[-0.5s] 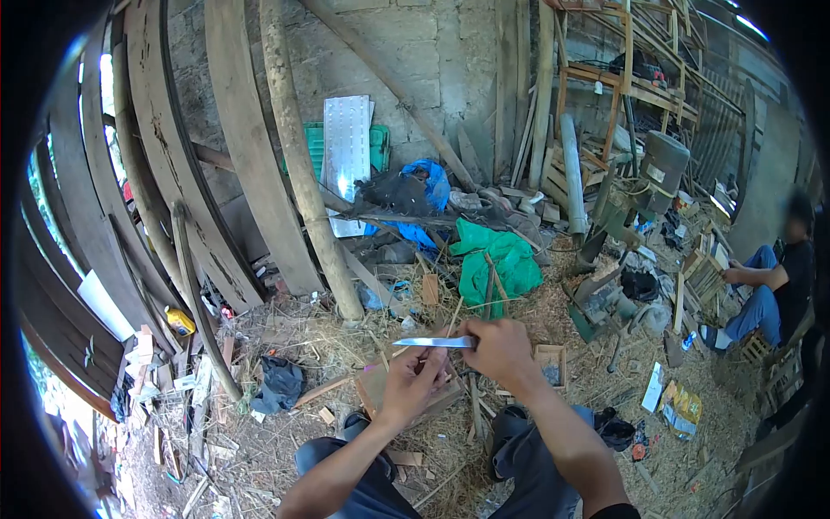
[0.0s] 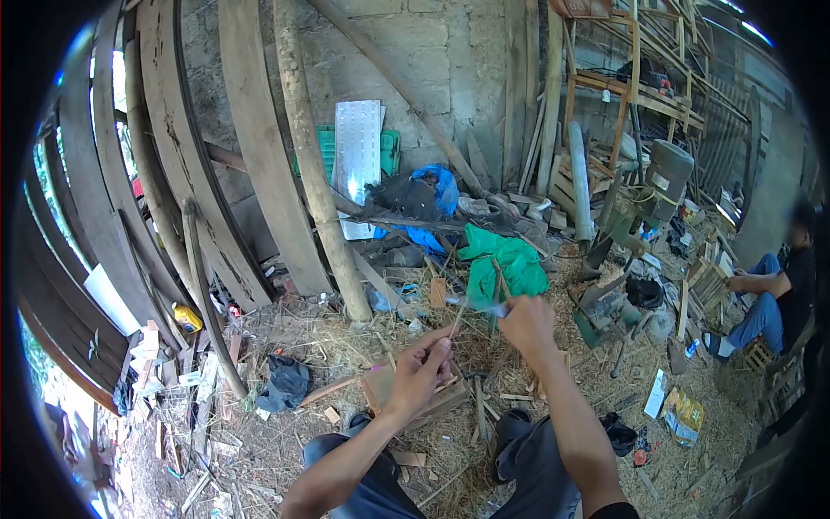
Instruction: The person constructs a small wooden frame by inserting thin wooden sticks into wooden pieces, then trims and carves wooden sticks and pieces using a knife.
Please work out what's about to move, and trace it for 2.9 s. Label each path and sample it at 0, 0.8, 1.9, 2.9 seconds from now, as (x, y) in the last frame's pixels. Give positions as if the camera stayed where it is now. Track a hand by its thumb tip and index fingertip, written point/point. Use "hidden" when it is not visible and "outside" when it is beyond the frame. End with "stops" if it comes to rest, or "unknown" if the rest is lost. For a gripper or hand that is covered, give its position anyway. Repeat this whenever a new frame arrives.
knife with steel blade: (492, 309) (497, 307) (505, 305) (522, 281)
left hand: (445, 342)/(455, 327) (444, 346)/(461, 337) (454, 351)/(461, 341) (410, 330)/(409, 326)
right hand: (505, 310)/(510, 310) (502, 316)/(504, 314) (523, 301)/(531, 306) (490, 310)/(487, 315)

